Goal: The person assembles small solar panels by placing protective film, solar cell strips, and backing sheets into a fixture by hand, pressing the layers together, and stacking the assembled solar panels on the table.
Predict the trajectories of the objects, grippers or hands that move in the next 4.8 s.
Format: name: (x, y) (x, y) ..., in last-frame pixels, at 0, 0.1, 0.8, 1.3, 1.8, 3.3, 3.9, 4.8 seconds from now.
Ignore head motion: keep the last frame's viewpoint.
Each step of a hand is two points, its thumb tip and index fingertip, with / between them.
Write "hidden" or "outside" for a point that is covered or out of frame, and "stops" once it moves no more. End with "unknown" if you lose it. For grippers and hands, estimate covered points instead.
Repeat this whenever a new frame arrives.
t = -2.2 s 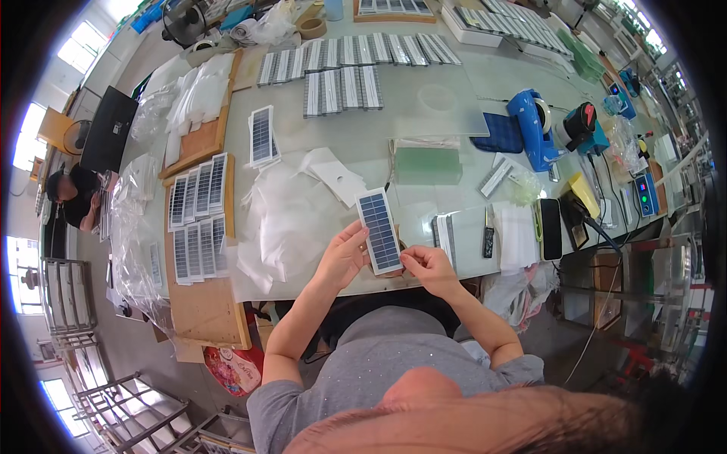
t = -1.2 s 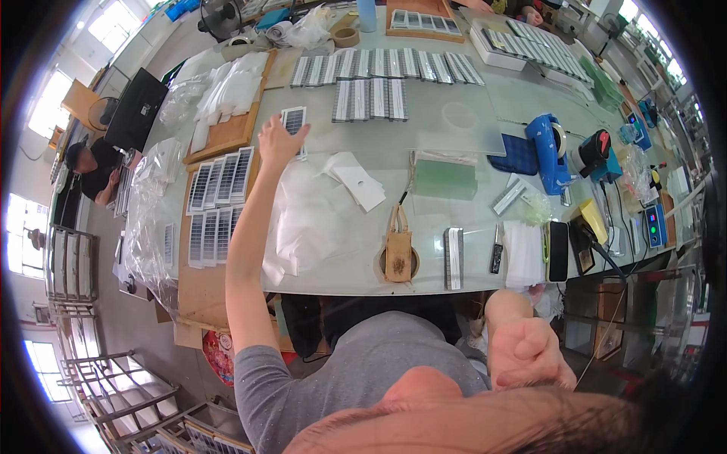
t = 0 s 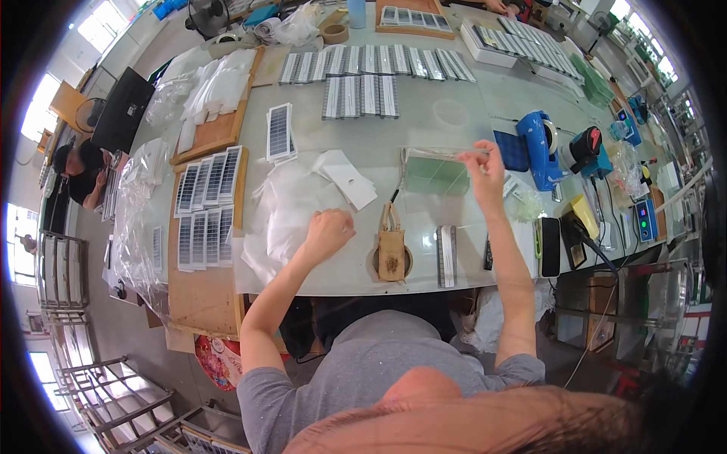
clear glass sheet: (452, 173) (438, 180) (393, 245) (392, 253) (392, 253) (392, 253) hidden hidden
translucent protective film: hidden hidden (297, 255) (386, 263) (390, 257) stops
solar cell strip: (446, 255) (446, 255) hidden hidden hidden (446, 254) (393, 250) (390, 251)
left hand: (351, 235)/(349, 220) (350, 234)/(347, 220) (322, 291)/(320, 285) (388, 277)/(384, 251) (380, 299)/(387, 294) (386, 302)/(393, 289) stops
right hand: (465, 156)/(469, 144) (445, 177)/(452, 159) (395, 239)/(402, 219) (396, 263)/(401, 254) (400, 246)/(407, 242) (448, 256)/(455, 226) (396, 236)/(401, 220) (395, 240)/(400, 226)

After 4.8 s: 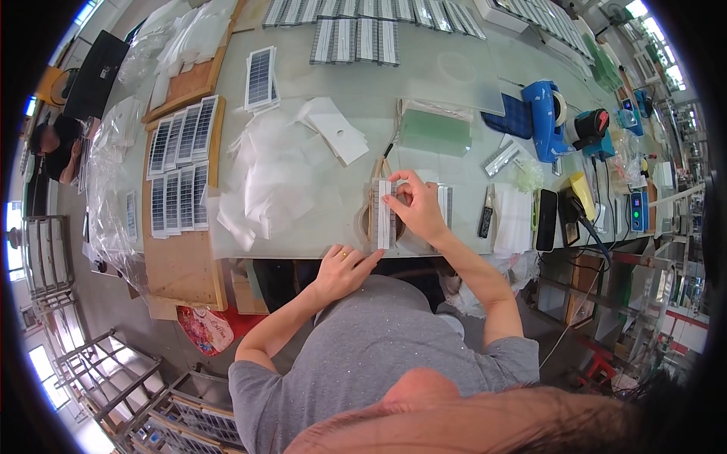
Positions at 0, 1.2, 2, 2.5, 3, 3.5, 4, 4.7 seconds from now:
white backing sheet with hole: (340, 136) (340, 136) (340, 136) (340, 136) (342, 133) (343, 134) (360, 145) (383, 214)
left hand: (367, 264)/(381, 252) (369, 265)/(380, 251) (369, 267)/(379, 250) (354, 182)/(350, 166) (352, 166)/(344, 147) (348, 166)/(344, 148) (345, 180)/(353, 170) (367, 256)/(371, 253)
right hand: (385, 199)/(391, 184) (382, 198)/(390, 182) (381, 200)/(388, 183) (381, 198)/(389, 191) (380, 197)/(389, 192) (380, 197)/(388, 192) (401, 163)/(390, 165) (393, 206)/(402, 210)

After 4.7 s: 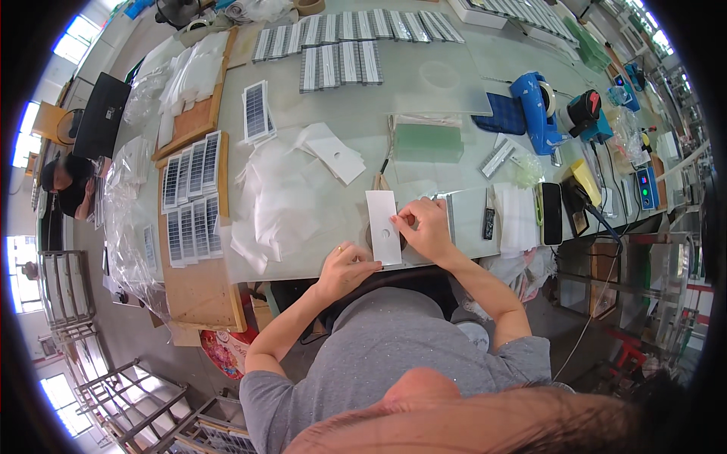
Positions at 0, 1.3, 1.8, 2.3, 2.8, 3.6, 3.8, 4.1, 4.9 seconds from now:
small solar panel: hidden (388, 221) (388, 220) (374, 213) (257, 110) stops
clear glass sheet: hidden hidden hidden hidden hidden (429, 139) (466, 133) (390, 213) (384, 228)
translucent protective film: hidden hidden hidden hidden hidden hidden hidden (301, 218) (374, 234)
left hand: (375, 270)/(379, 267) (362, 211)/(383, 206) (375, 221)/(385, 214) (355, 207)/(358, 196) (249, 103)/(239, 96) (303, 128)/(290, 105) (308, 193)/(302, 183) (340, 231)/(335, 213) (375, 248)/(357, 211)
right hand: (395, 219)/(404, 222) (392, 210)/(394, 198) (401, 215)/(395, 219) (391, 209)/(384, 210) (399, 211)/(392, 204) (428, 154)/(427, 139) (460, 125)/(463, 104) (399, 206)/(402, 176) (377, 223)/(379, 222)

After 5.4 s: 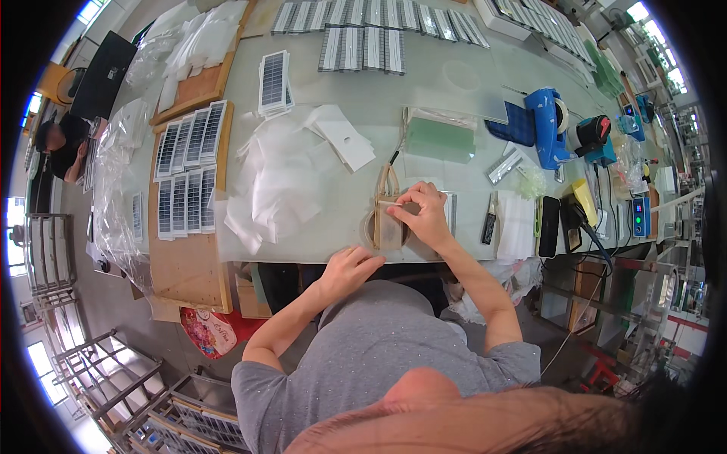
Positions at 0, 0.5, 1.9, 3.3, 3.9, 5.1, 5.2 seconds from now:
solar cell strip: (449, 213) (449, 213) (447, 221) (389, 221) stops
left hand: (377, 266)/(381, 260) (378, 260)/(379, 257) (375, 272)/(387, 260) (373, 272)/(386, 259) (370, 271)/(385, 258) (359, 168)/(350, 151) (357, 169)/(347, 150)
right hand: (391, 211)/(400, 207) (388, 205)/(399, 201) (444, 213)/(449, 193) (389, 209)/(393, 191) (387, 206)/(393, 190) (388, 203)/(393, 199) (387, 203)/(393, 199)

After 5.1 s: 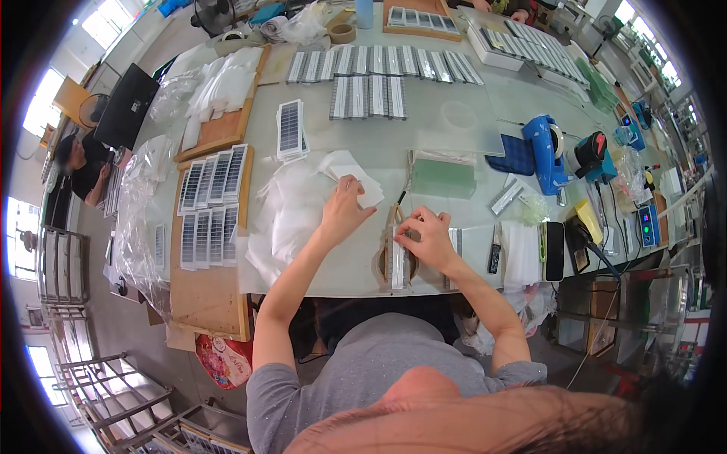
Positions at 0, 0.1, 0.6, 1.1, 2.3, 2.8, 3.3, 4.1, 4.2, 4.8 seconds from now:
white backing sheet with hole: (361, 185) (361, 185) (361, 185) (361, 184) (396, 250) (397, 258) (397, 255) hidden hidden hidden
left hand: (369, 208)/(360, 192) (368, 209)/(358, 191) (367, 214)/(360, 194) (366, 211)/(362, 193) (384, 290)/(388, 288) (383, 297)/(387, 294) (382, 292)/(388, 286) (387, 266)/(384, 250) (378, 266)/(371, 249) (376, 268)/(370, 251)
right hand: (397, 240)/(402, 236) (397, 239)/(401, 235) (396, 239)/(402, 236) (396, 239)/(402, 236) (404, 251)/(413, 251) (404, 258)/(416, 260) (399, 270)/(415, 257) (415, 248)/(427, 245) (411, 255)/(429, 249) (411, 261)/(428, 235)

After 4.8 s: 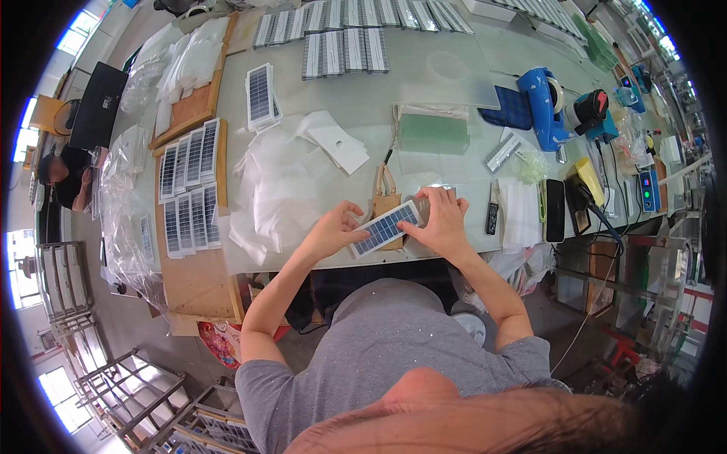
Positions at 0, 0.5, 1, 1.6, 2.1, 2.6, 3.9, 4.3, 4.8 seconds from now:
small solar panel: (385, 229) (363, 240) (259, 93) (259, 79) (258, 95) stops
clear glass sheet: hidden hidden hidden (428, 128) (422, 156) (388, 214) hidden hidden (386, 220)
translucent protective film: hidden hidden hidden hidden (287, 160) (338, 175) (378, 208) (379, 209) (293, 210)
left hand: (367, 235)/(360, 216) (340, 238)/(346, 223) (260, 95)/(245, 91) (276, 96)/(251, 79) (302, 167)/(308, 156) (331, 173)/(327, 170) (367, 213)/(374, 212) (369, 212)/(375, 213) (289, 202)/(293, 201)
right hand: (403, 225)/(420, 196) (409, 223)/(427, 198) (410, 212)/(420, 188) (428, 140)/(433, 124) (430, 156)/(433, 129) (391, 206)/(394, 173) (369, 232)/(390, 212) (369, 231)/(388, 214) (391, 271)/(393, 266)

